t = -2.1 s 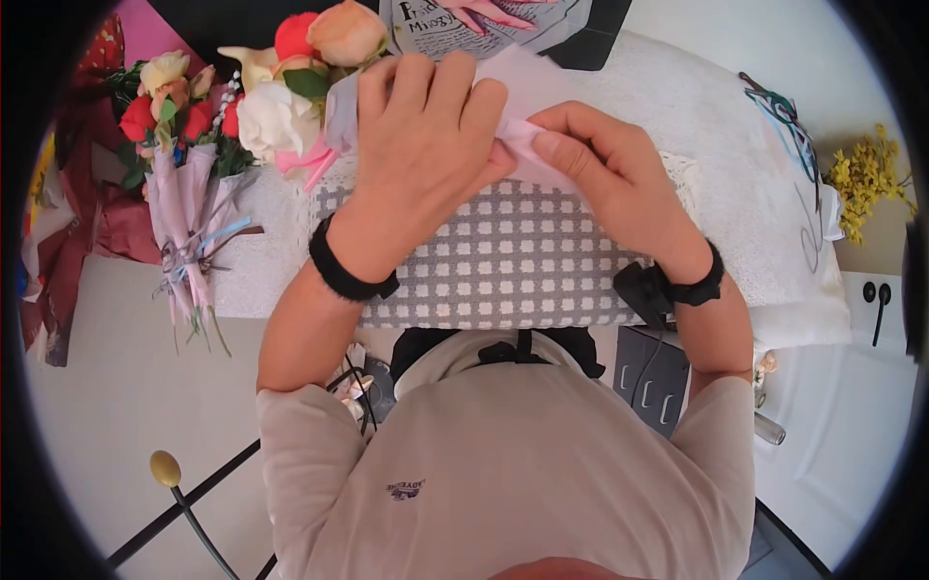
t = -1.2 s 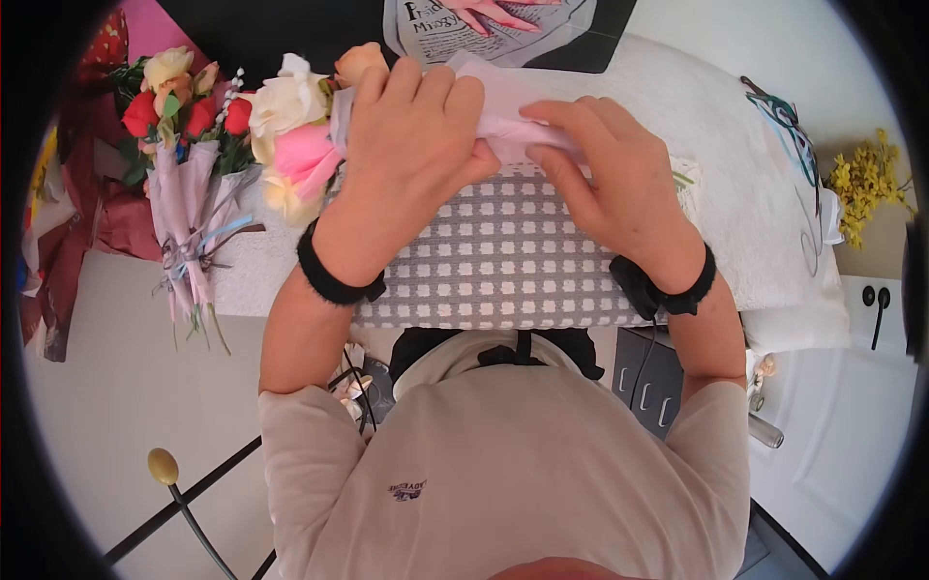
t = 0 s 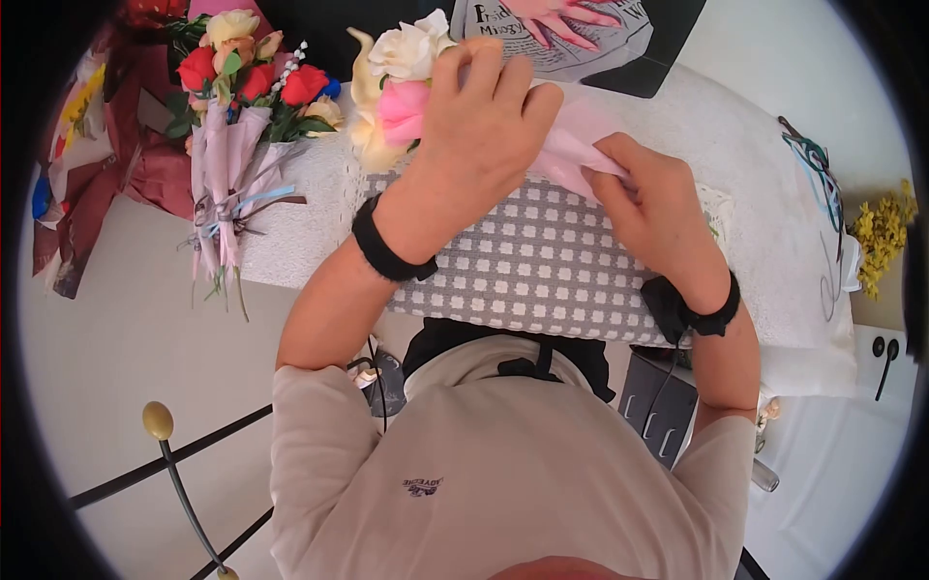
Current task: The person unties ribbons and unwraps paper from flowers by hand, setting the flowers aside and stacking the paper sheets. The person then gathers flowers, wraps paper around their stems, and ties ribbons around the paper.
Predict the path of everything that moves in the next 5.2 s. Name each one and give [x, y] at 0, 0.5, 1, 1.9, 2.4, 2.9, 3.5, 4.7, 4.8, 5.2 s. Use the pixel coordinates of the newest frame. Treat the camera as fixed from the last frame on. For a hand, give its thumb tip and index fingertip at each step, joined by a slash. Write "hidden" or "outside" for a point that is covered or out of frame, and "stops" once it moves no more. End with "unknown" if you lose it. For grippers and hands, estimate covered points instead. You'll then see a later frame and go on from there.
mixed flower bouquet in pink paper: [427, 110] [446, 105] [449, 109] [430, 122] [440, 99] [452, 104] [447, 91] [449, 111] [443, 112] [441, 106]
left hand: [517, 118]/[533, 101] [555, 157]/[572, 129] [552, 151]/[560, 138] [523, 152]/[526, 126] [540, 145]/[542, 120] [553, 157]/[572, 129] [548, 159]/[560, 128] [550, 159]/[560, 137] [547, 154]/[554, 132] [544, 143]/[557, 119]
right hand: [599, 172]/[598, 158] [603, 173]/[596, 153] [577, 182]/[578, 162] [587, 168]/[596, 137] [580, 168]/[587, 145] [593, 163]/[587, 173] [595, 161]/[592, 164] [596, 167]/[596, 159] [590, 172]/[588, 162] [591, 163]/[604, 143]

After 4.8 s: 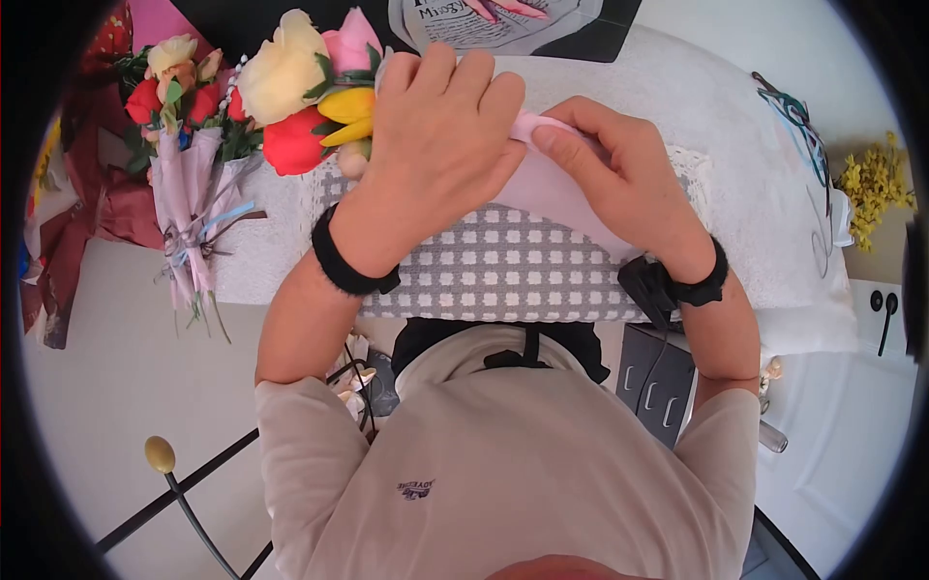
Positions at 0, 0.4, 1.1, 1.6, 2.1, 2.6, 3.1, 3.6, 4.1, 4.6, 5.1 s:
mixed flower bouquet in pink paper: [377, 104] [374, 99] [375, 101] [367, 128] [358, 117] [365, 113] [374, 105] [367, 129] [362, 132] [361, 143] [381, 120]
left hand: [496, 132]/[499, 107] [491, 121]/[500, 93] [490, 131]/[495, 106] [478, 145]/[481, 115] [471, 138]/[474, 116] [467, 135]/[474, 109] [479, 140]/[496, 109] [473, 146]/[480, 125] [496, 138]/[502, 124] [481, 149]/[482, 146] [513, 164]/[514, 141]
right hand: [545, 146]/[543, 135] [545, 135]/[558, 113] [532, 153]/[544, 128] [527, 148]/[539, 123] [529, 146]/[537, 119] [531, 157]/[538, 135] [540, 154]/[556, 161] [529, 164]/[530, 129] [540, 145]/[539, 166] [532, 168]/[526, 136] [543, 157]/[542, 152]

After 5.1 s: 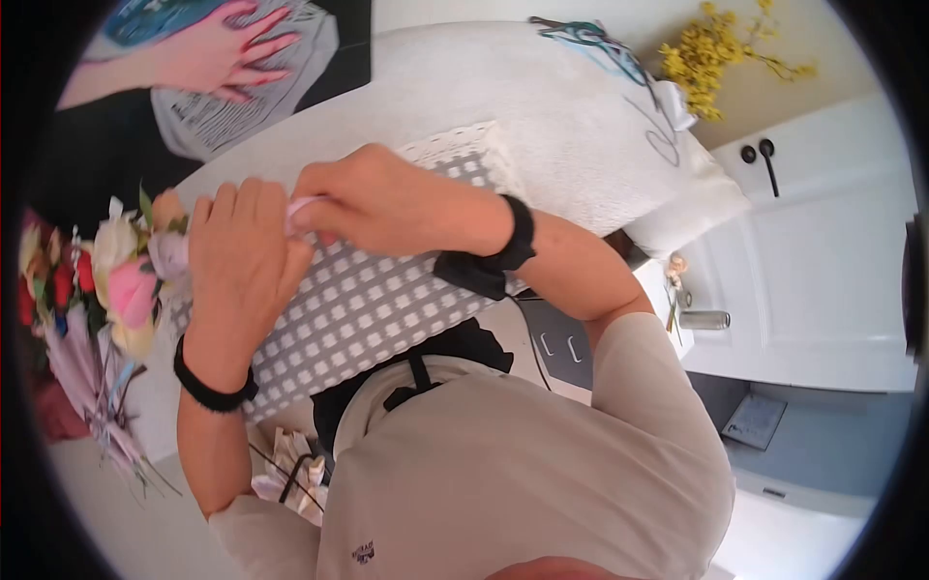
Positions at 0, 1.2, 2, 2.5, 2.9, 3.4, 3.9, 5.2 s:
mixed flower bouquet in pink paper: [171, 255] [182, 280] [163, 265] [143, 268] [136, 264] [119, 247] [144, 227] [155, 228]
thin gray ribbon: [658, 136] [650, 125] [356, 49] [267, 192] [270, 219] [266, 187] [276, 181] [294, 216]
left hand: [289, 234]/[278, 214] [280, 244]/[266, 238] [279, 197]/[252, 206] [221, 181]/[212, 200] [214, 158]/[208, 190] [209, 168]/[198, 195] [258, 209]/[233, 220] [245, 211]/[231, 227]
right hand: [302, 218]/[306, 211] [650, 124]/[663, 147] [377, 61]/[375, 56] [300, 211]/[286, 209] [310, 240]/[298, 240] [309, 185]/[308, 193] [326, 100]/[328, 136] [295, 188]/[295, 206]

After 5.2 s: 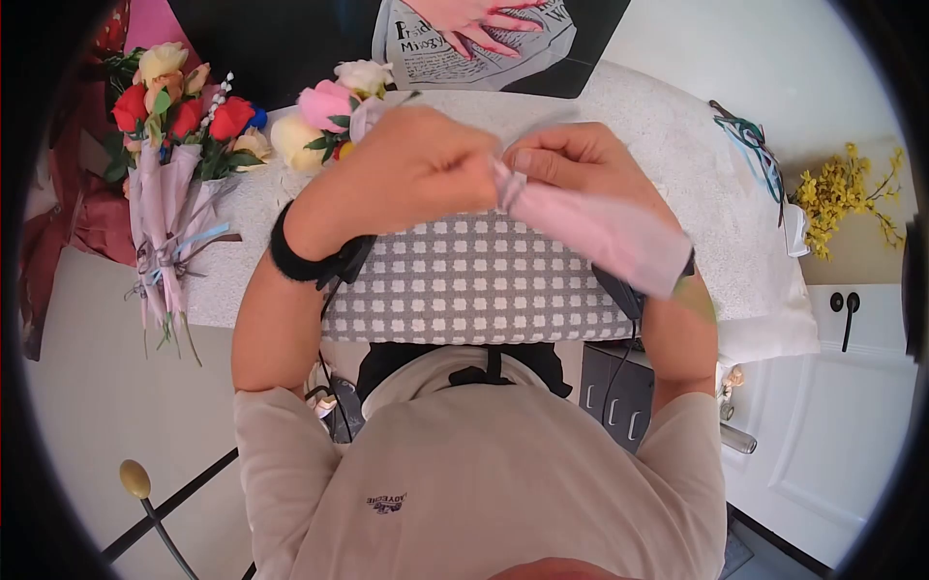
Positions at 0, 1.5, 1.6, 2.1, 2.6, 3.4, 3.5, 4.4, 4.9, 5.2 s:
mixed flower bouquet in pink paper: [367, 120] [330, 136] [332, 130] [318, 135] [356, 116] [370, 125] [365, 136] [352, 226] [345, 226] [341, 229]
thin gray ribbon: [511, 188] [502, 124] [497, 124] [489, 128] [511, 179] [497, 178] [497, 187] [455, 252] [435, 249] [433, 259]
left hand: [478, 160]/[448, 165] [480, 116]/[454, 128] [469, 110]/[448, 125] [464, 121]/[438, 127] [480, 150]/[452, 152] [484, 170]/[472, 164] [484, 187]/[471, 179] [467, 281]/[448, 273] [449, 268]/[416, 275] [439, 275]/[416, 276]
right hand: [516, 164]/[504, 178] [471, 220]/[462, 237] [478, 208]/[469, 226] [520, 157]/[511, 173] [515, 163]/[511, 173] [515, 172]/[516, 187] [511, 180]/[513, 199] [459, 259]/[479, 277] [468, 265]/[446, 238] [458, 277]/[449, 255]

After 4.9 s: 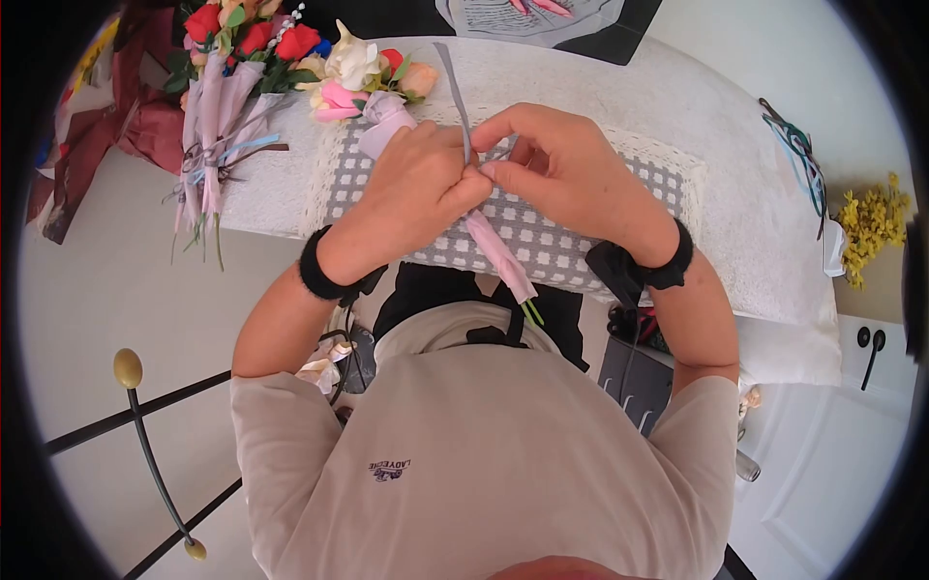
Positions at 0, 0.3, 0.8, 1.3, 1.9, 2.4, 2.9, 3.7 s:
mixed flower bouquet in pink paper: [389, 128] [385, 129] [383, 132] [384, 130] [390, 143] [394, 149] [394, 152] [391, 164]
thin gray ribbon: [470, 157] [467, 167] [469, 198] [456, 192] [444, 196] [454, 207] [454, 209] [445, 227]
left hand: [482, 180]/[449, 186] [471, 186]/[449, 187] [469, 190]/[449, 191] [461, 205]/[445, 192] [438, 205]/[430, 199] [451, 219]/[434, 213] [448, 227]/[432, 226] [431, 274]/[414, 284]
right hand: [499, 171]/[482, 144] [488, 182]/[482, 161] [491, 189]/[496, 180] [473, 192]/[483, 182] [464, 188]/[460, 180] [466, 206]/[465, 210] [470, 203]/[469, 207] [466, 184]/[472, 179]

